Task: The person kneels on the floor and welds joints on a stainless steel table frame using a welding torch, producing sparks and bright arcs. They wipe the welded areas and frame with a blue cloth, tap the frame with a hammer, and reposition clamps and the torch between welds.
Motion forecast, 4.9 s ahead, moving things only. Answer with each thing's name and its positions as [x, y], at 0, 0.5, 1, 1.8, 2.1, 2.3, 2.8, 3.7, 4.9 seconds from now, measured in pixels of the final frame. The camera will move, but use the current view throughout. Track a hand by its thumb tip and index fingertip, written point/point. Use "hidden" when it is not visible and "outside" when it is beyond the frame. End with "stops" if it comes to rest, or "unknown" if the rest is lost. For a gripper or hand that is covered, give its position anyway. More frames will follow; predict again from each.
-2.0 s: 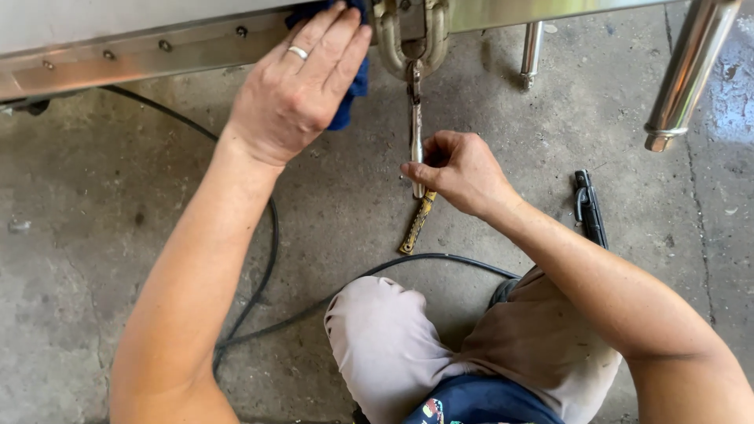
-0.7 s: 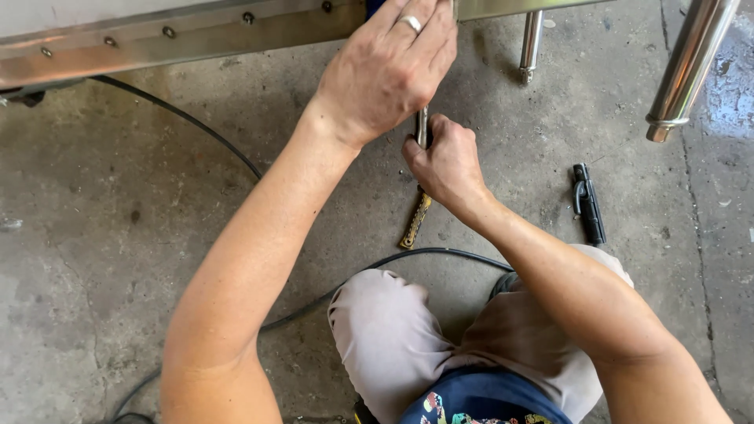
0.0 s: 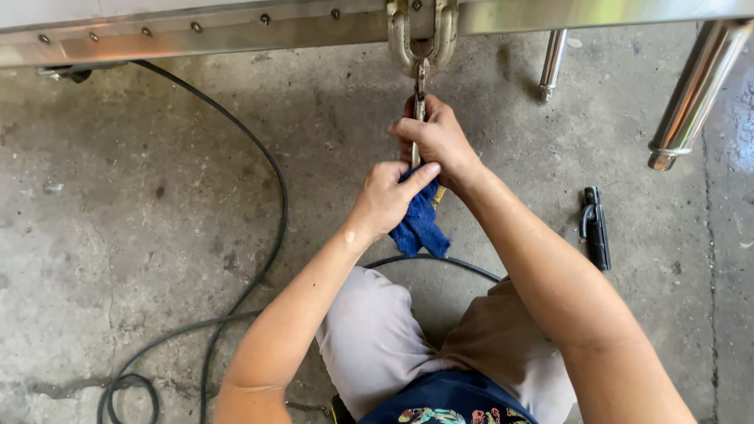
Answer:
blue cloth: [419, 218] [426, 239] [517, 219] [492, 231] [492, 229] [495, 227] [500, 230] [489, 233] [451, 192]
metal locking C-clamp pliers: [422, 80] [416, 88] [534, 68] [523, 62] [523, 62] [522, 60] [524, 60] [514, 69] [545, 67]
left hand: [433, 169]/[415, 194] [428, 168]/[427, 196] [544, 164]/[516, 187] [529, 180]/[515, 181] [529, 181]/[517, 185] [532, 178]/[525, 174] [535, 178]/[525, 179] [520, 182]/[519, 179] [466, 147]/[459, 159]
right hand: [390, 126]/[407, 115] [397, 119]/[408, 111] [499, 113]/[510, 106] [493, 109]/[502, 100] [492, 109]/[501, 104] [491, 110]/[502, 104] [494, 110]/[501, 102] [474, 107]/[485, 118] [595, 243]/[613, 242]

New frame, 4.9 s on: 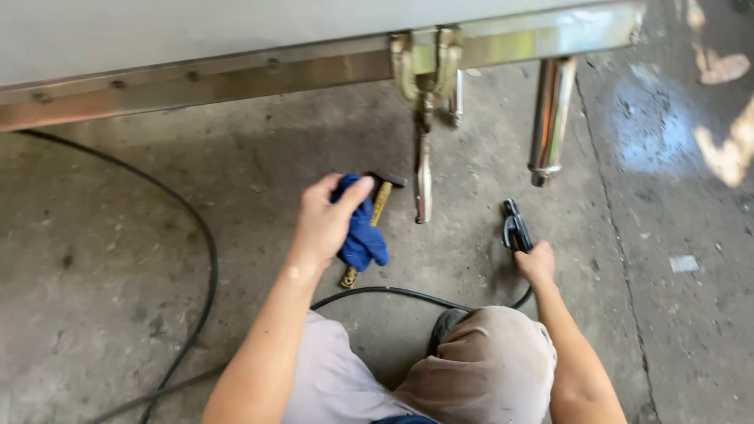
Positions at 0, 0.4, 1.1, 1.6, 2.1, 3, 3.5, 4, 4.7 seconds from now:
blue cloth: [359, 224] [380, 220] [390, 243] [393, 242] [393, 244] [395, 240] [393, 243] [277, 120] [321, 44]
black welding electrode holder with rod and cable: [517, 230] [673, 259] [433, 169] [426, 160] [427, 161] [428, 157] [429, 156] [476, 167] [458, 160]
left hand: [365, 180]/[362, 192] [407, 200]/[394, 197] [403, 204]/[407, 182] [400, 194]/[409, 173] [401, 196]/[407, 175] [403, 191]/[410, 167] [402, 195]/[409, 172] [284, 135]/[237, 105] [314, 56]/[304, 15]
right hand: [518, 249]/[533, 245] [624, 253]/[634, 254] [428, 181]/[438, 162] [422, 173]/[435, 152] [425, 177]/[437, 158] [425, 172]/[438, 155] [426, 172]/[442, 158] [462, 187]/[477, 184] [454, 172]/[464, 167]

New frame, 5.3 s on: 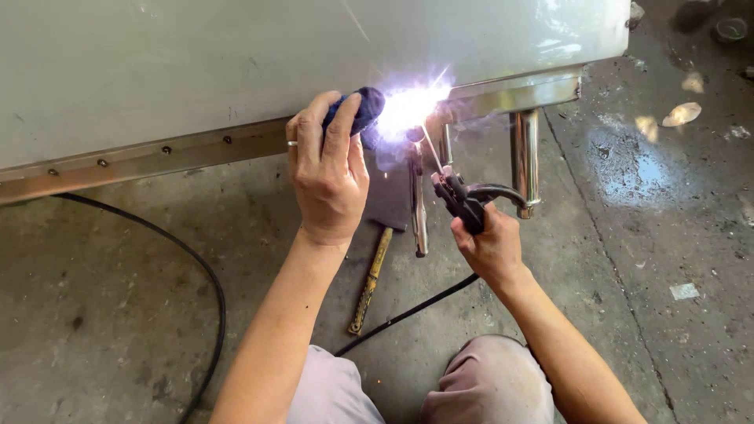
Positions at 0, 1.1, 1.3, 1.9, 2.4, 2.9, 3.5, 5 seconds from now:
blue cloth: [359, 111] [360, 115] [361, 114] [410, 110] [415, 111] [434, 117] [402, 102] [313, 171]
black welding electrode holder with rod and cable: [464, 204] [496, 194] [495, 195] [618, 272] [565, 266] [549, 270] stops
yellow-handled hammer: [373, 276] [373, 276] [373, 276] [373, 276] [373, 276] [373, 276] [385, 267] [457, 149]
left hand: [352, 132]/[353, 96] [345, 118]/[354, 91] [344, 116]/[352, 91] [427, 126]/[440, 100] [410, 136]/[411, 115] [384, 128]/[400, 104] [379, 125]/[384, 100] [303, 186]/[296, 162]
right hand: [456, 220]/[466, 203] [484, 204]/[491, 202] [483, 205]/[490, 202] [595, 277]/[603, 279] [553, 284]/[574, 280] [500, 263]/[502, 257] [377, 277]/[379, 269] [482, 141]/[502, 132]

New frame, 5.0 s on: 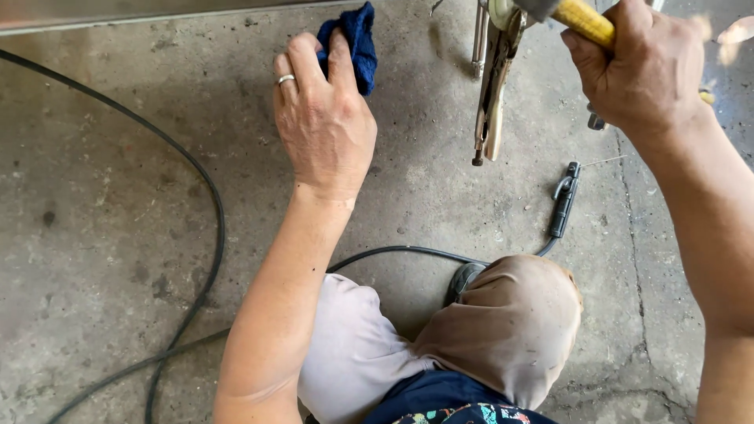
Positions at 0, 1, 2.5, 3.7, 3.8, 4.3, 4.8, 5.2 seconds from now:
blue cloth: [355, 49] [391, 61] [403, 165] [460, 237] [457, 239] [508, 255] [543, 236] [542, 229]
metal locking C-clamp pliers: [501, 53] [501, 53] [501, 53] [473, 62] [466, 62] [533, 76] [592, 53] [590, 49]
yellow-handled hammer: [601, 29] [386, 24] [454, 179] [478, 296] stops
left hand: [338, 71]/[333, 31] [387, 82]/[377, 73] [424, 127]/[398, 137] [478, 167]/[457, 200] [477, 168]/[456, 204] [535, 175]/[516, 202] [615, 173]/[547, 194] [593, 175]/[553, 197]
right hand: [576, 34]/[606, 24] [458, 15]/[506, 14] [463, 190]/[466, 188] [482, 66]/[457, 125] [474, 66]/[451, 123] [512, 117]/[488, 102] [559, 118]/[547, 99] [546, 118]/[537, 99]

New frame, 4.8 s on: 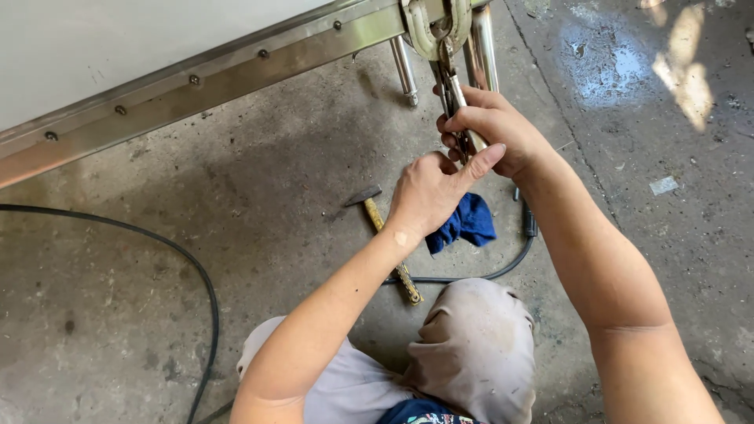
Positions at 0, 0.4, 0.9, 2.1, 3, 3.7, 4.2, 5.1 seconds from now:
blue cloth: [464, 223] [462, 217] [462, 217] [412, 228] [184, 103] [157, 100] [158, 98] [196, 115]
metal locking C-clamp pliers: [445, 68] [441, 66] [433, 68] [420, 90] stops
black welding electrode holder with rod and cable: [529, 217] [529, 217] [529, 217] [529, 217] [529, 217] [529, 217] [529, 217] [515, 199]
yellow-handled hammer: [384, 236] [384, 236] [384, 236] [384, 236] [398, 242] [403, 127] [402, 125] [409, 270]
left hand: [493, 155]/[464, 186] [476, 161]/[471, 187] [475, 164]/[469, 193] [449, 189]/[431, 207] [235, 117]/[229, 99] [197, 124]/[191, 88] [200, 126]/[193, 92] [215, 140]/[220, 111]
right hand: [454, 122]/[442, 109] [440, 125]/[432, 112] [435, 126]/[419, 105] [512, 118]/[506, 115] [392, 249]/[403, 238] [413, 138]/[420, 147] [409, 137]/[417, 149] [508, 225]/[526, 223]

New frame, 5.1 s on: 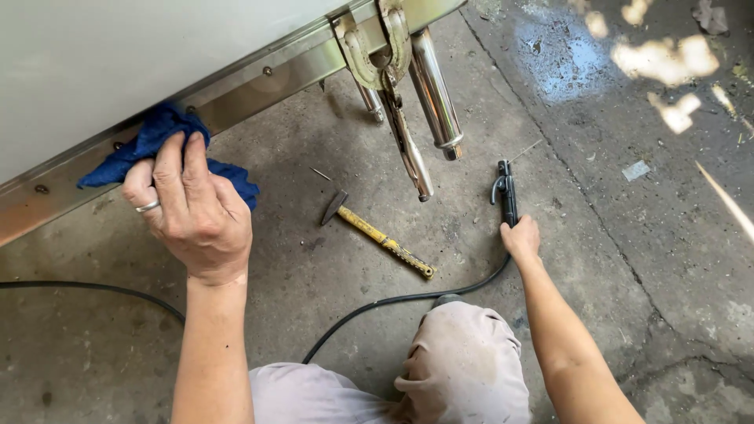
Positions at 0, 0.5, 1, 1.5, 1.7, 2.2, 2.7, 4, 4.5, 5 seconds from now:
blue cloth: [165, 147] [341, 233] [413, 234] [417, 263] stops
black welding electrode holder with rod and cable: [508, 197] [576, 165] [515, 143] [485, 145] [485, 147] [483, 145] [484, 145] [483, 139] [486, 141] [482, 129]
left hand: [188, 171]/[190, 141] [361, 182]/[353, 174] [446, 188]/[444, 156] [452, 202]/[456, 178] [451, 202]/[457, 177] [449, 203]/[455, 178] [451, 202]/[455, 179] [449, 203]/[454, 177] [449, 199]/[452, 173] [446, 194]/[450, 167]
right hand: [504, 223]/[522, 219] [560, 171]/[542, 168] [462, 167]/[478, 163] [450, 161]/[467, 165] [451, 162]/[468, 165] [450, 163]/[466, 166] [449, 168]/[464, 165] [451, 165]/[466, 165] [453, 161]/[468, 163] [448, 153]/[464, 152]

